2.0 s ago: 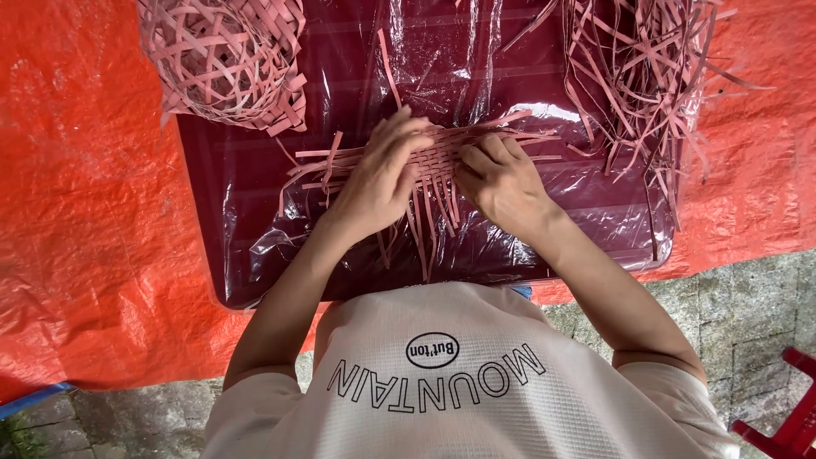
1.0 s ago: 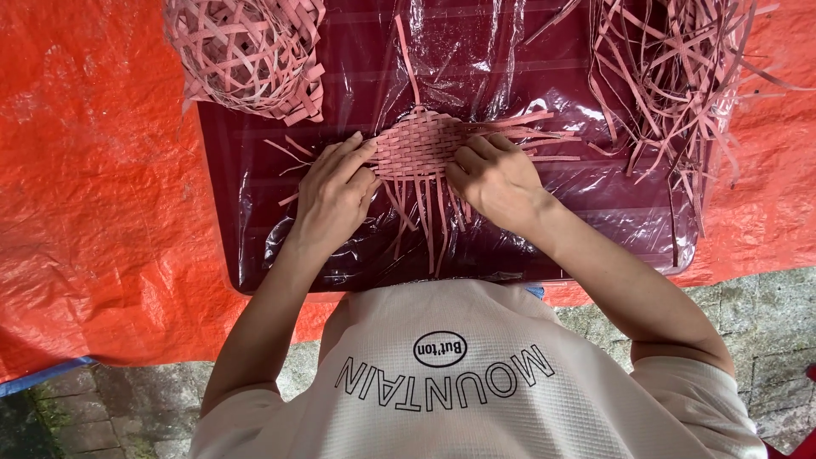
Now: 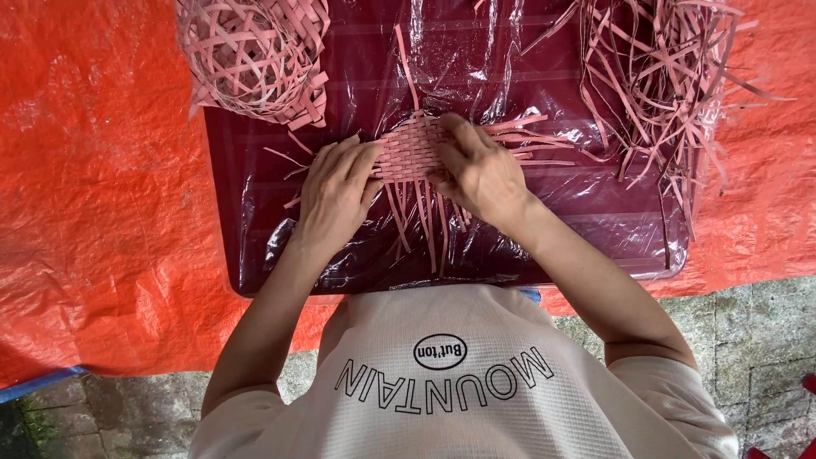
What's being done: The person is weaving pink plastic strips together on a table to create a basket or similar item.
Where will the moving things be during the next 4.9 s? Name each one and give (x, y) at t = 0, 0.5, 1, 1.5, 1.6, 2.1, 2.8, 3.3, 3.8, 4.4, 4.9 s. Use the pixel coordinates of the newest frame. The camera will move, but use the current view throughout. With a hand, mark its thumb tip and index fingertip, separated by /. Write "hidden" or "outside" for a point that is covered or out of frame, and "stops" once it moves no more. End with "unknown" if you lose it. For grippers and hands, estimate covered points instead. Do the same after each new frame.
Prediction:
flat pink woven panel with loose strip ends: (414, 149) (419, 149) (422, 148) (422, 147) (422, 148) (422, 148) (430, 145) (429, 144) (427, 144) (433, 143) (435, 142)
left hand: (377, 182)/(380, 155) (373, 181)/(380, 165) (377, 184)/(378, 166) (378, 183)/(380, 166) (378, 184)/(378, 172) (383, 186)/(378, 179) (435, 171)/(437, 157) (433, 171)/(436, 158) (430, 170)/(434, 157) (430, 173)/(428, 137) (431, 166)/(423, 124)
right hand: (436, 169)/(443, 157) (459, 168)/(442, 133) (471, 179)/(468, 150) (471, 181)/(472, 164) (483, 174)/(479, 165) (466, 174)/(476, 169) (463, 172)/(472, 168) (465, 168)/(462, 150) (447, 175)/(446, 154) (448, 175)/(456, 127) (447, 174)/(456, 127)

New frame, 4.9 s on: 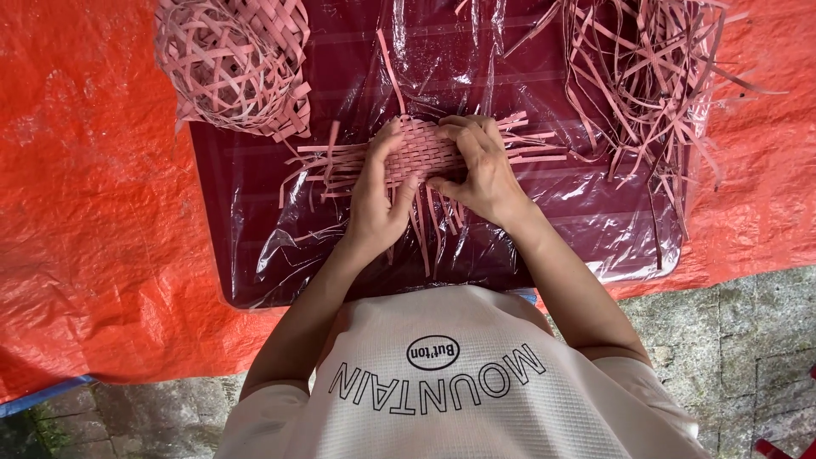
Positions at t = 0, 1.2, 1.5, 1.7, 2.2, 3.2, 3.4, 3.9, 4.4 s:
left hand: (415, 175)/(404, 134) (423, 149)/(439, 124) (435, 155)/(439, 132) (441, 158)/(445, 132) (448, 166)/(444, 133) (445, 166)/(444, 131) unknown
right hand: (433, 182)/(439, 135) (438, 181)/(452, 115) (443, 180)/(460, 103) (441, 182)/(460, 103) (460, 165)/(461, 131) (462, 189)/(461, 163) (469, 195)/(462, 165) (468, 194)/(463, 163) (459, 191)/(458, 163)

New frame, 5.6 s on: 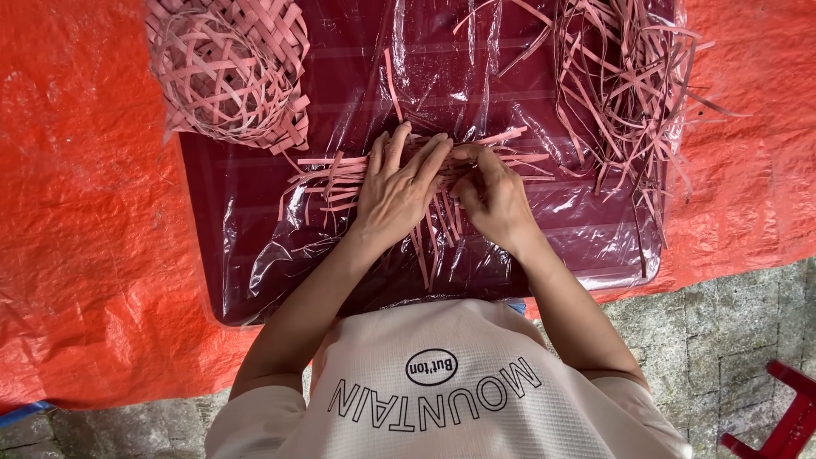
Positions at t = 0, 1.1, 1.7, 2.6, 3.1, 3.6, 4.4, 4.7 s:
flat pink woven panel with loose strip ends: (417, 168) (420, 168) (418, 170) (416, 167) (435, 164) (416, 216) stops
left hand: (438, 179)/(449, 142) (436, 177)/(450, 155) (436, 172)/(449, 150) (402, 153)/(410, 120) (311, 214)/(317, 192) (387, 181)/(382, 161) (407, 166)/(406, 170) (418, 161)/(408, 182)
right hand: (461, 184)/(453, 153) (469, 184)/(454, 155) (458, 222)/(464, 196) (445, 185)/(446, 210) (488, 146)/(494, 160) (445, 177)/(445, 185) (445, 183)/(437, 180) (446, 189)/(434, 188)

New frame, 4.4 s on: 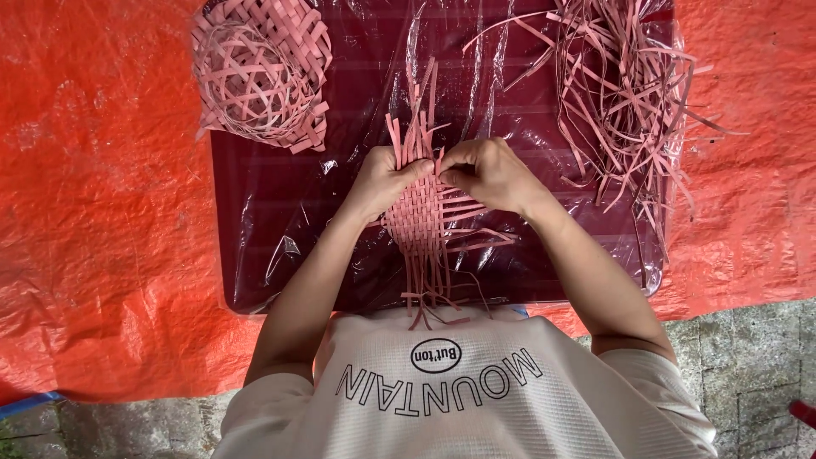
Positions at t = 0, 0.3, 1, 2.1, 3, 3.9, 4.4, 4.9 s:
left hand: (413, 167)/(412, 171) (423, 163)/(414, 182) (406, 173)/(406, 170) (394, 171)/(386, 159) (411, 174)/(407, 171) (404, 175)/(404, 183) (400, 173)/(402, 183) (399, 172)/(398, 179)
right hand: (447, 178)/(439, 176) (448, 185)/(437, 184) (453, 188)/(444, 187) (432, 175)/(432, 170) (437, 177)/(441, 170) (414, 162)/(412, 164) (429, 157)/(428, 167) (427, 161)/(436, 173)

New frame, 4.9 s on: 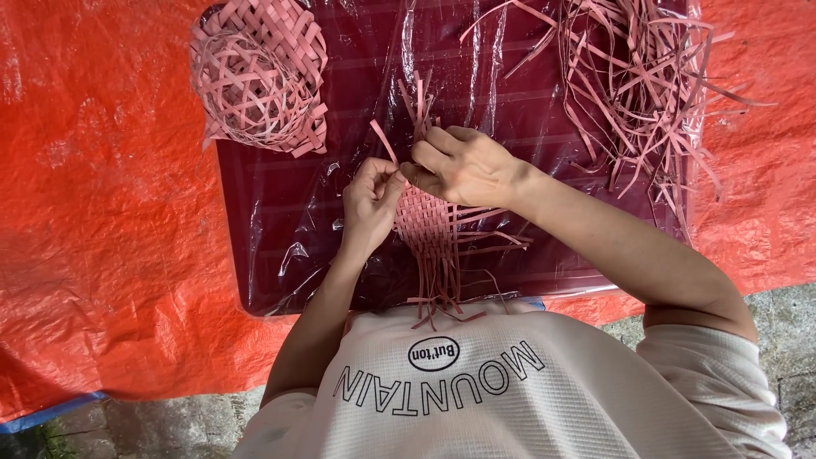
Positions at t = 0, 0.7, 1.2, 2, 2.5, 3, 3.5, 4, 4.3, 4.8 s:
left hand: (400, 173)/(400, 180) (402, 177)/(404, 180) (416, 189)/(406, 174) (408, 183)/(408, 177) (404, 181)/(407, 180) (407, 177)/(412, 181) (407, 184)/(413, 184) (410, 183)/(419, 188) (404, 182)/(415, 184) (403, 185)/(410, 191)
right hand: (426, 161)/(435, 173) (409, 169)/(413, 162) (418, 171)/(434, 175) (416, 187)/(424, 180) (417, 180)/(419, 178) (425, 165)/(415, 171) (414, 179)/(418, 171) (416, 160)/(435, 165) (412, 160)/(423, 151) (411, 190)/(430, 171)

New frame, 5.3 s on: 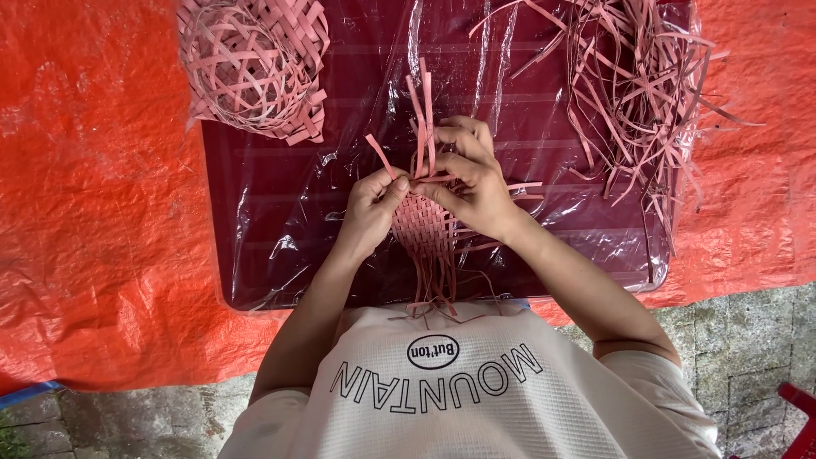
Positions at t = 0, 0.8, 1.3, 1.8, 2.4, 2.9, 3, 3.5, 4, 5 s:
left hand: (408, 174)/(417, 185) (406, 176)/(413, 180) (410, 172)/(415, 176) (409, 175)/(414, 179) (418, 186)/(409, 182) (403, 174)/(401, 179) (402, 172)/(400, 178) (414, 180)/(416, 175) (412, 178)/(412, 176) (400, 179)/(400, 176)
right hand: (416, 185)/(424, 171) (420, 175)/(434, 166) (419, 174)/(419, 176) (417, 183)/(422, 186) (429, 177)/(426, 169) (427, 182)/(426, 184) (430, 182)/(426, 183) (440, 175)/(430, 166) (439, 172)/(437, 154) (442, 173)/(449, 173)

